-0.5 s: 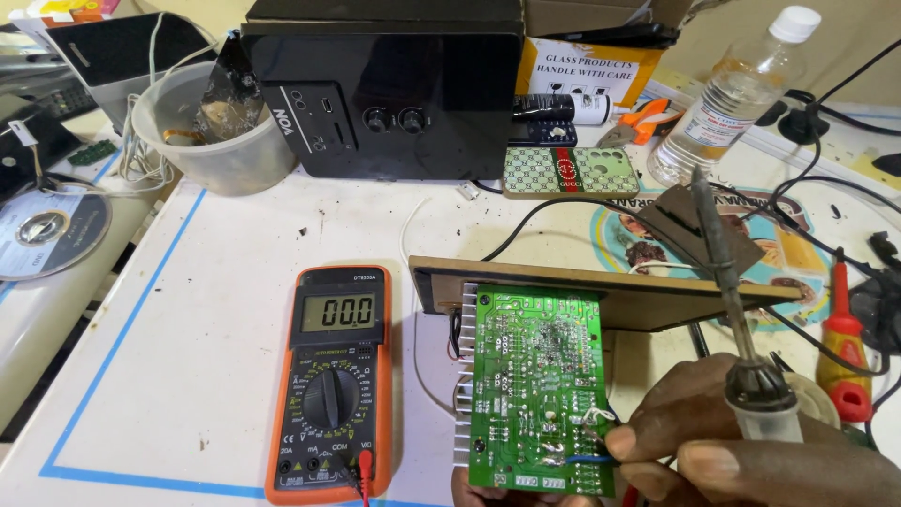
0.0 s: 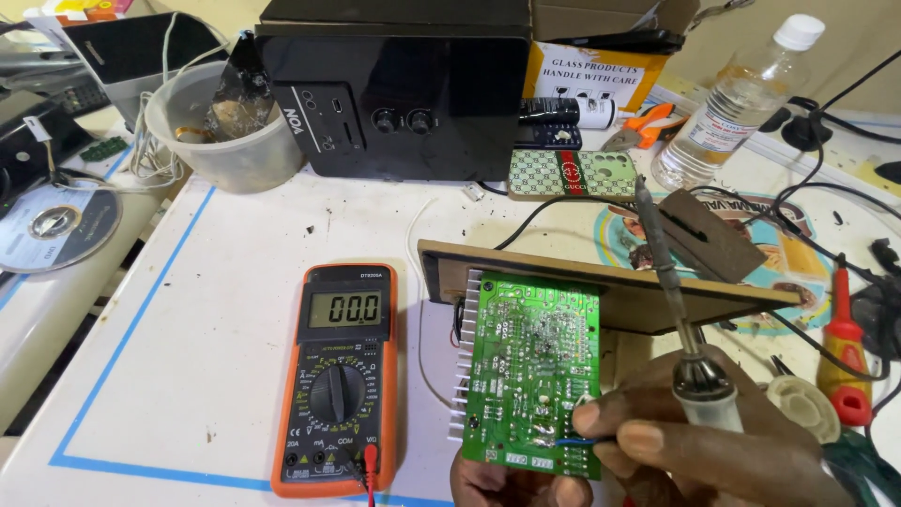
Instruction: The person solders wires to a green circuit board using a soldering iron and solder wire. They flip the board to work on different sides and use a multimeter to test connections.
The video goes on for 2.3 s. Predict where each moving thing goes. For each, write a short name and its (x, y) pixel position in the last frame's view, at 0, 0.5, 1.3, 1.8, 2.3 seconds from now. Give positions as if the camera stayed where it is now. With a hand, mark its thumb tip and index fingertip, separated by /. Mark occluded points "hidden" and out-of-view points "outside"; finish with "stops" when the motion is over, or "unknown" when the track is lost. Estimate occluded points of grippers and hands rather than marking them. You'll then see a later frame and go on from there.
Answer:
green circuit board attached to brown panel: (535, 369) (584, 308) (557, 248) (566, 248) (565, 254)
soldering iron: (697, 366) (877, 233) (857, 190) (829, 286) (685, 318)
left hand: (533, 483)/(522, 420) (641, 409)/(624, 343) (556, 338)/(555, 346) (569, 337)/(587, 335) (568, 344)/(592, 323)
right hand: (657, 357)/(607, 330) (704, 299)/(787, 211) (812, 196)/(814, 132) (851, 330)/(794, 251) (642, 352)/(651, 318)

